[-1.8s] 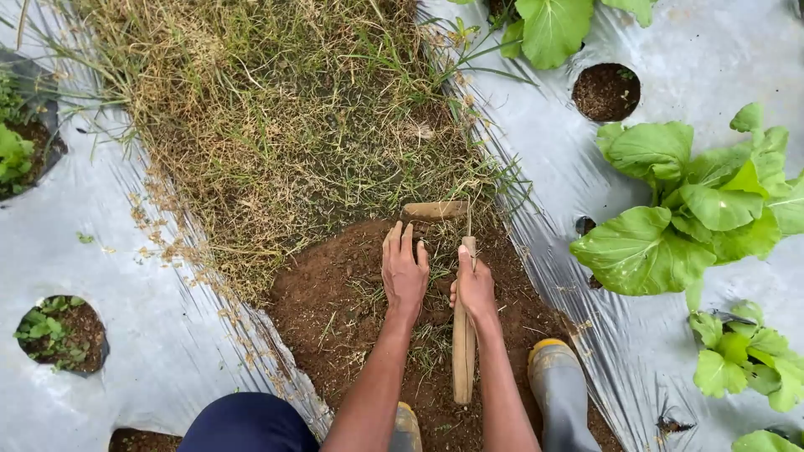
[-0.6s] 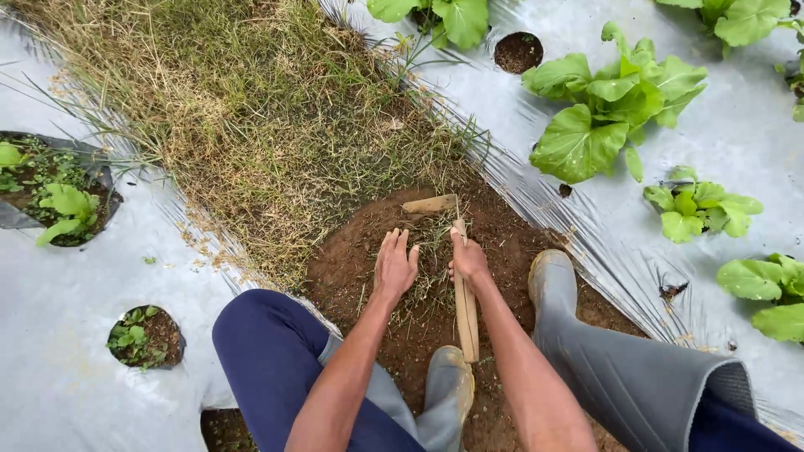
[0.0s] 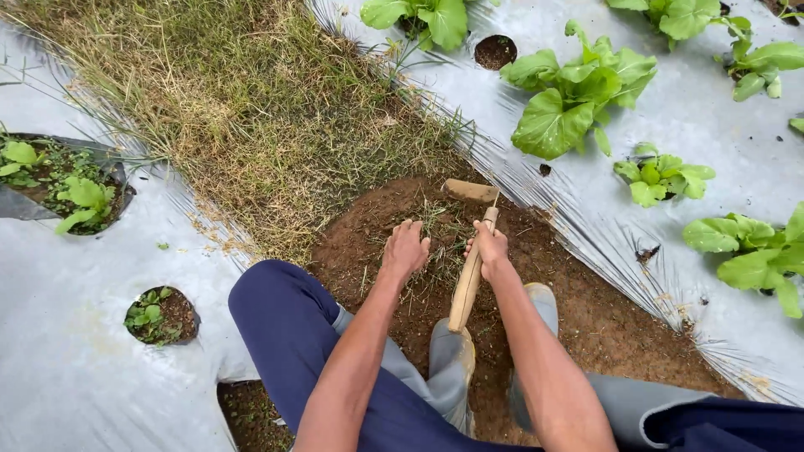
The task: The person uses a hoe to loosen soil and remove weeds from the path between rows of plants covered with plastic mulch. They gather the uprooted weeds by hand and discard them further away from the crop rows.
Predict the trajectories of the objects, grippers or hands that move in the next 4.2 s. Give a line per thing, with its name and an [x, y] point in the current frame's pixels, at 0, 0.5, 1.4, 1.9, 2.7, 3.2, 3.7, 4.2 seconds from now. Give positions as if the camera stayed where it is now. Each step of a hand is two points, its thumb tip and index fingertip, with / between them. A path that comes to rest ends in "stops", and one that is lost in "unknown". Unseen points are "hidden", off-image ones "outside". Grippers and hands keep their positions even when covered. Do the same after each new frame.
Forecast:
small hoe with wooden handle: [479, 247] [478, 228] [471, 254] [456, 221] [485, 171] [484, 161] [465, 181] [467, 161]
pile of loose uprooted weeds: [431, 249] [428, 237] [420, 234] stops
tuft of green grass: hidden hidden hidden hidden [437, 139] [432, 153] stops
left hand: [426, 240]/[420, 223] [400, 235]/[373, 224] [420, 236]/[395, 233] [431, 199]/[429, 187] [442, 148]/[428, 143] [430, 165]/[431, 174] stops
right hand: [476, 222]/[477, 232] [479, 205]/[475, 215] [463, 234]/[463, 246] [454, 202]/[456, 210] [479, 166]/[479, 170] [476, 154]/[476, 159] [459, 175]/[459, 174] [461, 159]/[462, 157]

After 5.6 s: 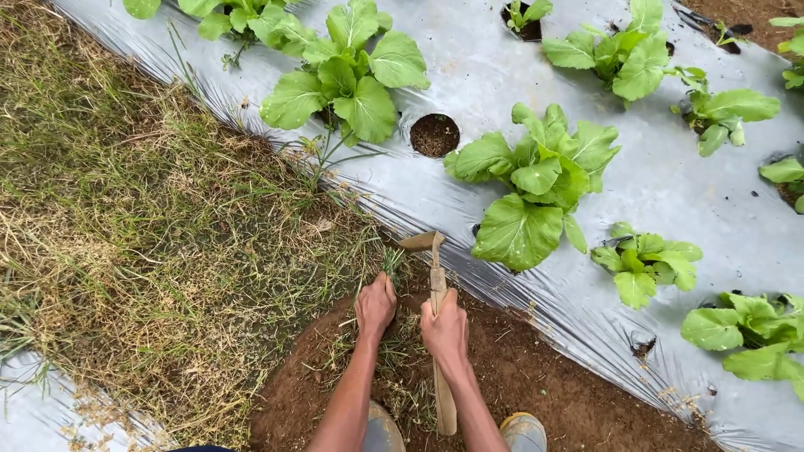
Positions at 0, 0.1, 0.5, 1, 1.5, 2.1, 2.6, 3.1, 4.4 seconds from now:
small hoe with wooden handle: [440, 319] [445, 307] [436, 317] [448, 306] [430, 315] [437, 322] [448, 310] [451, 335] [440, 310]
right hand: [433, 309]/[448, 294] [438, 307]/[453, 289] [428, 313]/[433, 307] [441, 302]/[440, 302] [421, 313]/[421, 309] [429, 318]/[429, 312] [442, 309]/[446, 298] [446, 326]/[444, 322] [428, 299]/[429, 299]

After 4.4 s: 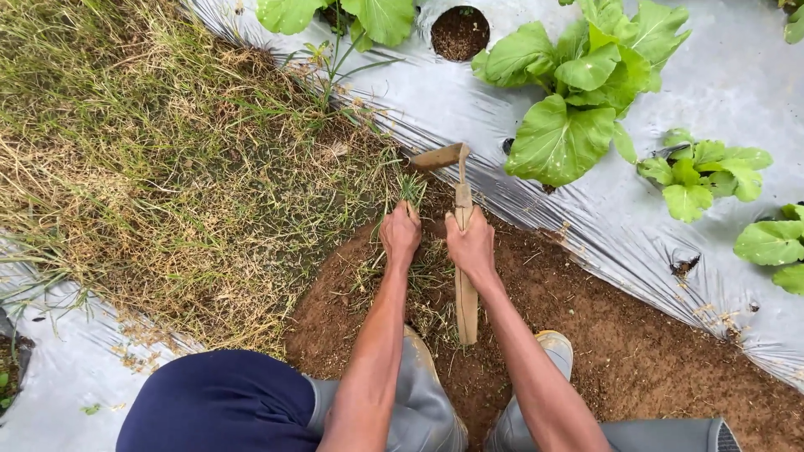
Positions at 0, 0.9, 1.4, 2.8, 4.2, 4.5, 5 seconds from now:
small hoe with wooden handle: [465, 231] [457, 238] [447, 242] [478, 252] [483, 257] [473, 257] [479, 288]
tuft of green grass: [410, 192] [411, 198] [409, 203] [412, 211] [428, 243] [428, 243] hidden
left hand: [412, 208]/[413, 217] [410, 212]/[414, 223] [408, 220]/[410, 224] [422, 229]/[418, 235] [417, 228]/[406, 213] [431, 235]/[423, 234] [429, 211]/[430, 197]
right hand: [451, 220]/[452, 221] [444, 223]/[446, 227] [436, 230]/[435, 235] [468, 244]/[467, 250] [465, 242]/[465, 249] [458, 244]/[458, 251] [467, 274]/[465, 280]

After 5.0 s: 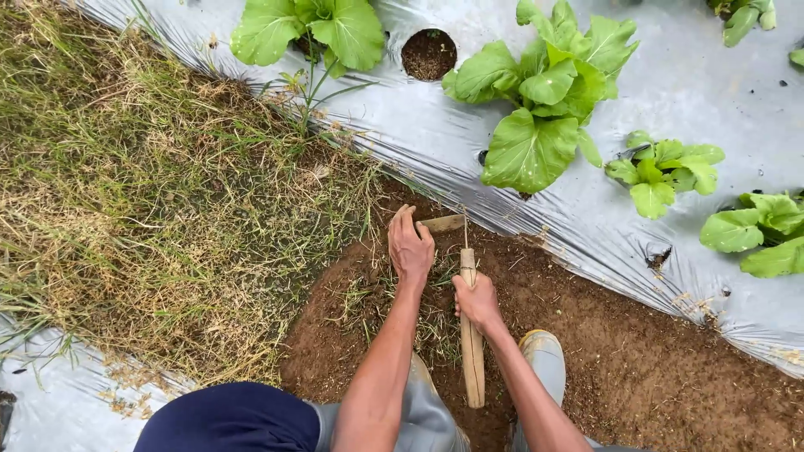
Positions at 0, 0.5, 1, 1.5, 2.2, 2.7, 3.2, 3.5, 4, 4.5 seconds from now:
small hoe with wooden handle: [470, 295] [460, 246] [452, 230] [434, 232] [434, 217] [418, 224] [429, 249] [421, 236] [431, 252] [430, 241]
left hand: [414, 225]/[415, 211] [433, 254]/[436, 255] [381, 210]/[374, 203] [392, 247]/[382, 242] [404, 250]/[387, 245] [406, 255]/[390, 248] [367, 289]/[356, 279] [377, 285]/[359, 281] [385, 277]/[373, 271] [370, 308]/[365, 301]
right hand: [457, 282]/[455, 289] [444, 224]/[445, 240] [428, 219]/[434, 231] [412, 219]/[418, 230] [409, 204]/[415, 218] [393, 209]/[404, 224] [400, 237]/[409, 251] [396, 223]/[404, 236] [403, 245]/[410, 255] [405, 239]/[414, 246]

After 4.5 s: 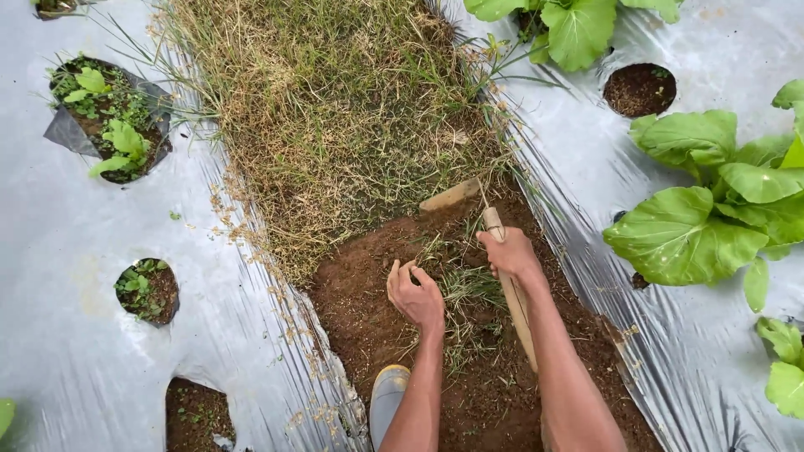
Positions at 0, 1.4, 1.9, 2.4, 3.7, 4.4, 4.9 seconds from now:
small hoe with wooden handle: [505, 257] [521, 275] [514, 308] [524, 277] [525, 292] [524, 323] [502, 270]
left hand: [412, 271]/[413, 263] [477, 252]/[478, 254] [461, 228]/[443, 210] [473, 242]/[470, 237] [478, 258]/[471, 255] [446, 251]/[434, 233] [442, 258]/[442, 247]
right hand: [484, 239]/[487, 252] [514, 247]/[506, 260] [498, 283]/[495, 294] [517, 255]/[512, 266] [518, 268]/[513, 277] [508, 296]/[508, 309] [481, 241]/[482, 255]

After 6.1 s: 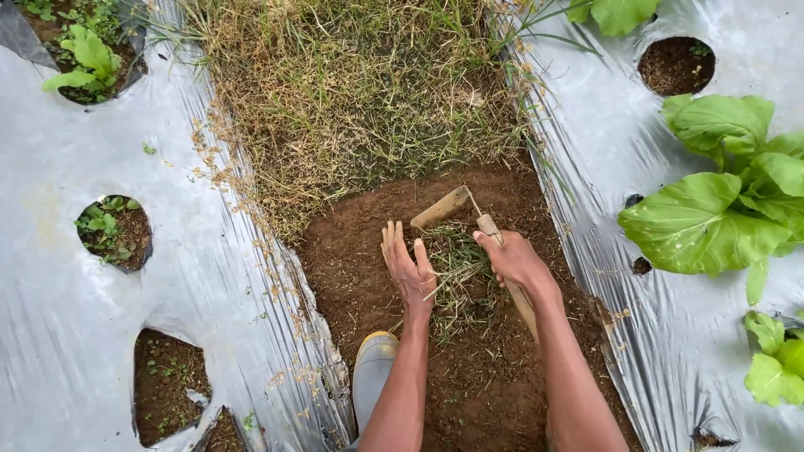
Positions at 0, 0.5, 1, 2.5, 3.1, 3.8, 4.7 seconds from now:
small hoe with wooden handle: [502, 254] [537, 269] [529, 300] [539, 245] [526, 277] [564, 270] [562, 304]
pile of loose uprooted weeds: [452, 271] [471, 274] [475, 276] [475, 301] [483, 306] [474, 310] [471, 317]
left hand: [417, 242]/[400, 222] [450, 235]/[449, 221] [466, 244]/[450, 211] [512, 309]/[491, 275] [472, 298]/[462, 264] [483, 273]/[476, 246] [534, 320]/[491, 249]
right hand: [480, 236]/[487, 250] [529, 242]/[523, 254] [516, 263]/[513, 282] [522, 210]/[519, 234] [505, 258]/[511, 282] [556, 239]/[547, 260] [541, 266]/[542, 293]

